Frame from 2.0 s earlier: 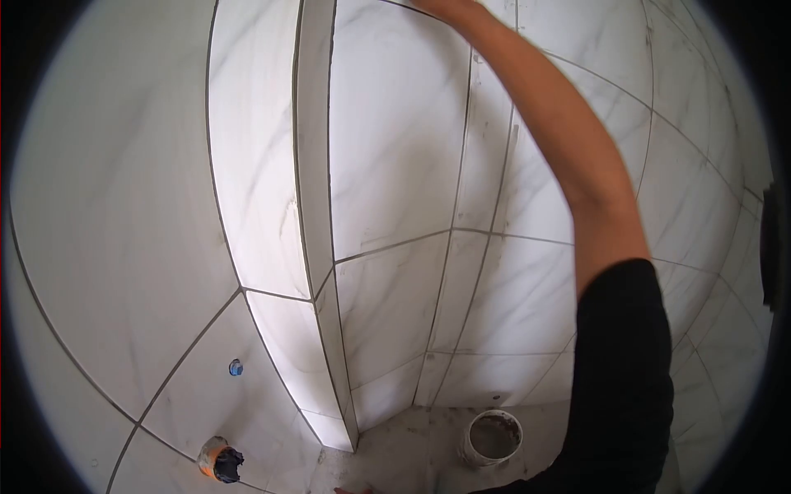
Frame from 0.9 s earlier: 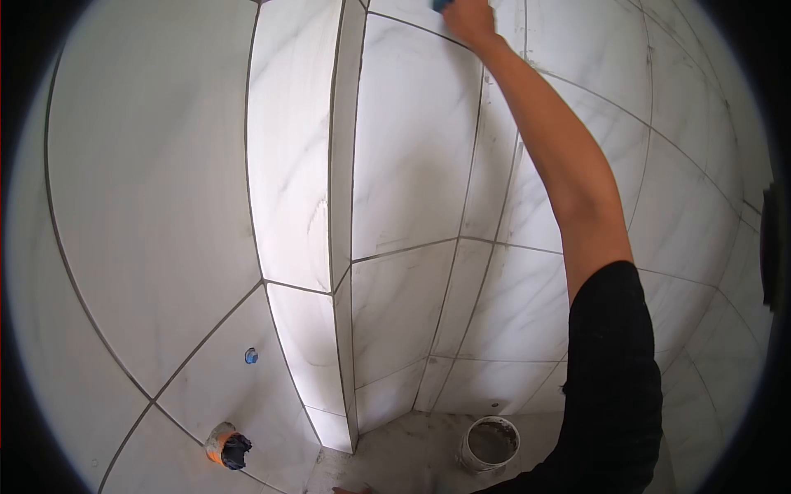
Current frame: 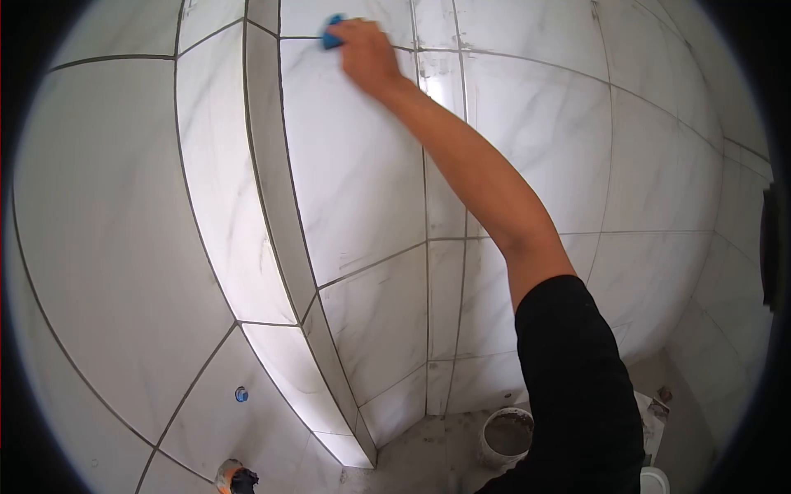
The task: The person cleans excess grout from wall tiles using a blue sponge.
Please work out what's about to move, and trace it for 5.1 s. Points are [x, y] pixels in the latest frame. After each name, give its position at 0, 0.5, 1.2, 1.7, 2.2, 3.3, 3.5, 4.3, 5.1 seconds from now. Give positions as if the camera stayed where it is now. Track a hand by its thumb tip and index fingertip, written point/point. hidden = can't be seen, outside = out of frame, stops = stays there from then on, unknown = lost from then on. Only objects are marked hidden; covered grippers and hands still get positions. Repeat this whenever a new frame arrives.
blue sponge: [334, 32] [406, 52] [411, 51] [412, 54] [378, 41] [421, 39] [429, 103] [413, 40] [432, 103]
left hand: [363, 493]/[333, 490] outside outside outside outside outside outside outside outside
right hand: [352, 42]/[338, 28] [410, 65]/[404, 48] [412, 45]/[419, 38] [415, 61]/[405, 49] [376, 56]/[380, 48] [433, 42]/[427, 31] [445, 116]/[425, 105] [427, 41]/[409, 31] [441, 114]/[430, 105]

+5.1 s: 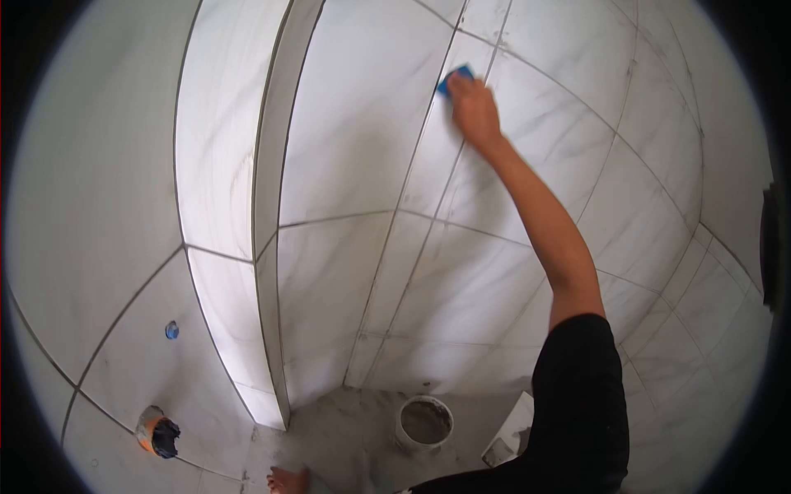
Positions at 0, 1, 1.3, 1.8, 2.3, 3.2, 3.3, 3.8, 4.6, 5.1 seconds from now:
blue sponge: [454, 82] [447, 109] [434, 113] [416, 121] [484, 73] [453, 131] [450, 137] [434, 167] [358, 265] [382, 218]
right hand: [458, 95]/[451, 83] [453, 117]/[452, 100] [496, 5]/outside [427, 137]/[426, 123] [491, 75]/[499, 62] [463, 29]/[464, 9] [435, 71]/[435, 51] [432, 178]/[445, 157] [367, 268]/[372, 249] [379, 228]/[387, 212]

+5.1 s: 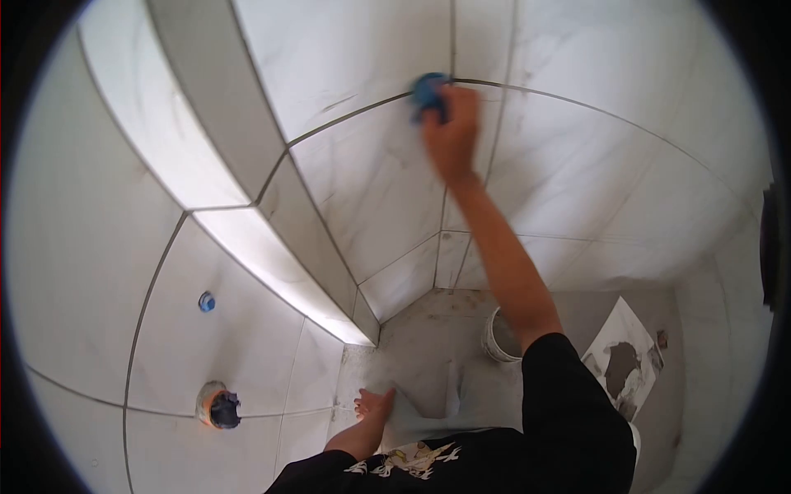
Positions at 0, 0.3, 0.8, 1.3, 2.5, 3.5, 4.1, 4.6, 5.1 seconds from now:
blue sponge: [430, 95] [306, 152] outside [312, 29] [337, 217] [433, 213] [412, 233] [435, 242] [410, 219]
right hand: [430, 108]/[435, 86] [313, 188]/[296, 154] outside [326, 53]/[308, 27] [349, 233]/[327, 225] [454, 203]/[432, 192] [431, 238]/[419, 232] [450, 249]/[437, 240] [420, 231]/[411, 224]

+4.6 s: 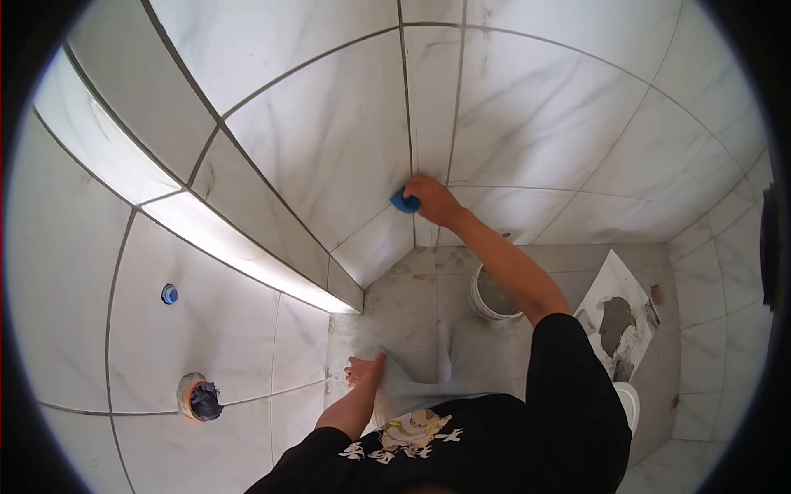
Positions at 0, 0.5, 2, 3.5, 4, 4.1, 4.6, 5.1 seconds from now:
blue sponge: [405, 200] [374, 178] [401, 74] hidden hidden hidden hidden [454, 153]
left hand: [382, 357]/[351, 361] [382, 357]/[351, 359] [376, 348]/[355, 355] [367, 352]/[359, 344] [370, 356]/[351, 356] [370, 350]/[350, 353] stops
right hand: [423, 206]/[407, 197] [386, 189]/[375, 183] [403, 92]/[406, 59] unknown

